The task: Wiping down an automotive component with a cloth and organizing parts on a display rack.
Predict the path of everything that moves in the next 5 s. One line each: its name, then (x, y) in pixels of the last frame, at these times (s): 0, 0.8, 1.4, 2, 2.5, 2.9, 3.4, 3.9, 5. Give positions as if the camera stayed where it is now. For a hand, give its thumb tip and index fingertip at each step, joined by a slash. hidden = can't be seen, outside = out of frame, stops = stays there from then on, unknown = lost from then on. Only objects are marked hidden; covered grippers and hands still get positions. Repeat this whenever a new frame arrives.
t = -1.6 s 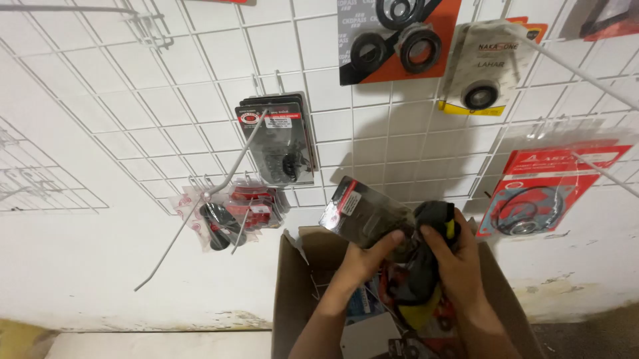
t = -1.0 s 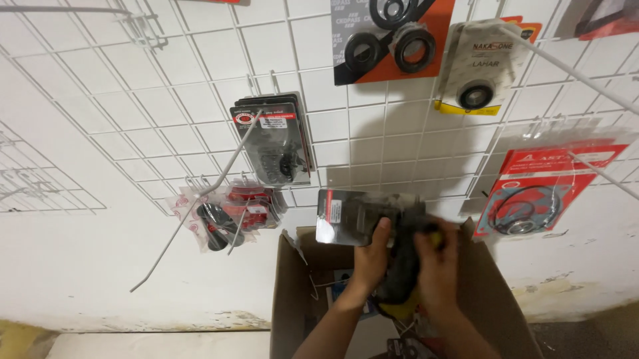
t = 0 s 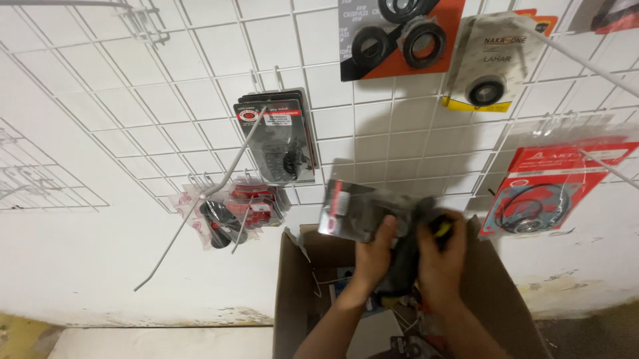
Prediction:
blister pack of springs with white card back: (367, 215) (398, 245) (390, 248) (416, 235) (406, 227) (388, 219) (415, 228) (413, 237) (400, 238)
grey and yellow cloth: (412, 249) (447, 255) (440, 248) (448, 229) (436, 235) (433, 236) (434, 237) (436, 233) (415, 239)
left hand: (390, 222)/(393, 223) (416, 289)/(429, 244) (386, 223)/(397, 233) (402, 219)/(411, 221) (392, 210)/(399, 220) (372, 202)/(377, 216) (408, 224)/(410, 230) (406, 218)/(411, 245) (397, 220)/(410, 211)
right hand: (423, 231)/(433, 215) (451, 224)/(454, 205) (437, 227)/(443, 206) (453, 200)/(472, 188) (440, 207)/(451, 195) (439, 231)/(449, 207) (439, 210)/(447, 201) (441, 203)/(453, 189) (415, 229)/(419, 207)

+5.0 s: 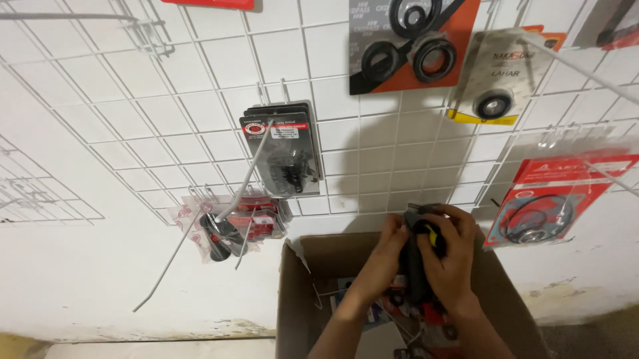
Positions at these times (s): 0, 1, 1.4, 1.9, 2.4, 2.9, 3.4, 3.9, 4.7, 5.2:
blister pack of springs with white card back: (405, 249) (412, 228) (400, 223) (411, 219) (408, 223) (409, 229) (405, 231) (406, 227) (400, 226) (397, 225)
grey and yellow cloth: (420, 249) (416, 264) (408, 262) (415, 248) (409, 260) (414, 260) (418, 261) (419, 259) (419, 254) (410, 256)
left hand: (403, 231)/(415, 221) (400, 201)/(405, 197) (383, 214)/(394, 202) (391, 210)/(398, 196) (386, 225)/(407, 220) (386, 224)/(395, 218) (391, 229)/(396, 212) (392, 227)/(406, 209) (396, 230)/(411, 223) (374, 227)/(391, 214)
right hand: (421, 239)/(424, 217) (408, 243)/(414, 233) (401, 257)/(405, 238) (409, 257)/(413, 234) (406, 270)/(413, 246) (423, 271)/(423, 247) (421, 257)/(416, 225) (426, 257)/(423, 220) (434, 258)/(428, 220) (411, 259)/(406, 236)

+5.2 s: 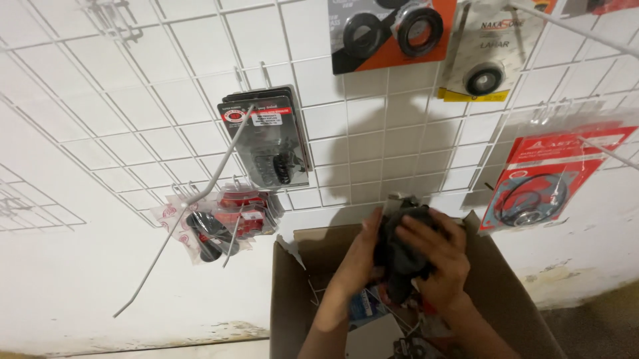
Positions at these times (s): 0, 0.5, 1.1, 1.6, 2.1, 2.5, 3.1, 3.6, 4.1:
blister pack of springs with white card back: (390, 219) (388, 244) (379, 232) (372, 223) (354, 223) (362, 225) (372, 231) (369, 225) (389, 224)
grey and yellow cloth: (403, 251) (415, 256) (407, 259) (389, 262) (370, 293) (377, 283) (378, 293) (397, 275) (402, 268)
left hand: (366, 222)/(384, 209) (374, 227)/(391, 214) (393, 232)/(405, 209) (358, 216)/(383, 221) (326, 226)/(349, 198) (334, 225)/(362, 198) (335, 244)/(369, 206) (352, 230)/(388, 207) (364, 242)/(397, 224)
right hand: (405, 254)/(399, 231) (421, 254)/(416, 215) (411, 264)/(403, 219) (395, 261)/(403, 218) (372, 299)/(363, 256) (380, 298)/(368, 258) (382, 309)/(368, 277) (397, 297)/(393, 258) (395, 277)/(391, 254)

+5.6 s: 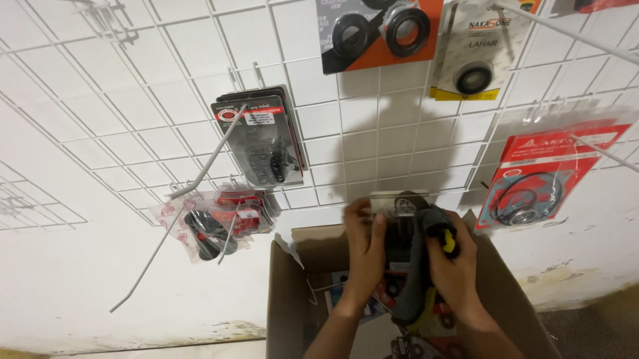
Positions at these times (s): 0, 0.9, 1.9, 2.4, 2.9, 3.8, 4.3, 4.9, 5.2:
blister pack of springs with white card back: (398, 229) (373, 231) (367, 239) (377, 227) (352, 228) (336, 235) (340, 233) (350, 241) (364, 245)
grey and yellow cloth: (424, 257) (408, 266) (385, 267) (369, 278) (350, 283) (369, 271) (356, 287) (381, 269) (418, 253)
left hand: (382, 217)/(370, 198) (353, 220)/(355, 202) (350, 230)/(370, 214) (363, 240)/(359, 220) (333, 223)/(343, 216) (316, 271)/(329, 265) (309, 280)/(323, 274) (310, 279)/(324, 275) (308, 274)/(322, 269)
right hand: (432, 240)/(435, 212) (420, 254)/(423, 225) (390, 267)/(384, 219) (373, 292)/(362, 240) (350, 300)/(333, 272) (367, 281)/(357, 247) (350, 315)/(335, 280) (393, 265)/(377, 229) (433, 229)/(449, 194)

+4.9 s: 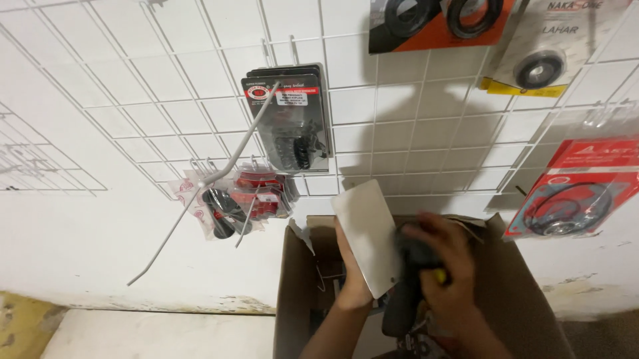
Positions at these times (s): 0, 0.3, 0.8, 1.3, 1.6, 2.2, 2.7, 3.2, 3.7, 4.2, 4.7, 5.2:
blister pack of springs with white card back: (370, 237) (385, 243) (393, 244) (385, 244) (401, 243) (407, 262) (420, 273) (418, 274) (395, 258) (411, 272) (408, 241) (384, 242)
grey and yellow cloth: (409, 275) (449, 261) (455, 247) (444, 237) (410, 260) (430, 257) (452, 243) (458, 248) (429, 246) (429, 262) (413, 268) (415, 263)
left hand: (326, 273)/(341, 270) (325, 268)/(340, 265) (365, 218)/(382, 216) (361, 216)/(386, 221) (388, 230)/(389, 212) (403, 226)/(420, 225) (419, 234)/(434, 227) (425, 237)/(438, 240) (403, 238)/(402, 208) (410, 228)/(417, 229) (393, 224)/(401, 213) (362, 223)/(381, 221)
right hand: (422, 272)/(409, 232) (468, 236)/(491, 201) (471, 242)/(489, 220) (451, 243)/(456, 205) (409, 275)/(413, 240) (423, 281)/(425, 248) (446, 266)/(452, 236) (448, 268)/(455, 239) (425, 275)/(423, 245) (424, 287)/(423, 256) (406, 289)/(406, 262) (414, 288)/(406, 258)

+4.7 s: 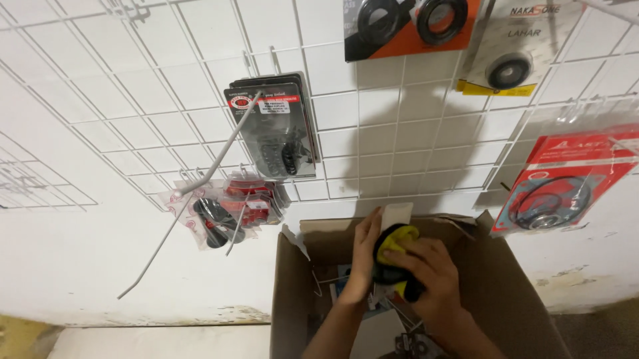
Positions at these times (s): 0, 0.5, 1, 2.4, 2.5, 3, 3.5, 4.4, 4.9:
blister pack of springs with white card back: (393, 234) (370, 236) (357, 231) (404, 237) (399, 244) (393, 257) (400, 239) (402, 239) hidden
grey and yellow cloth: (396, 258) (399, 253) (379, 279) (401, 263) (406, 256) (420, 245) (404, 266) (452, 240) (428, 247)
left hand: (378, 218)/(386, 208) (348, 219)/(367, 216) (340, 221)/(361, 212) (388, 222)/(398, 214) (388, 220)/(402, 213) (388, 220)/(397, 213) (388, 220)/(396, 213) (399, 227)/(403, 214) (392, 227)/(431, 218)
right hand: (391, 279)/(389, 252) (399, 278)/(390, 249) (387, 302)/(371, 276) (399, 285)/(391, 258) (407, 280)/(397, 252) (414, 273)/(406, 243) (399, 290)/(393, 257) (439, 248)/(460, 214) (422, 269)/(416, 245)

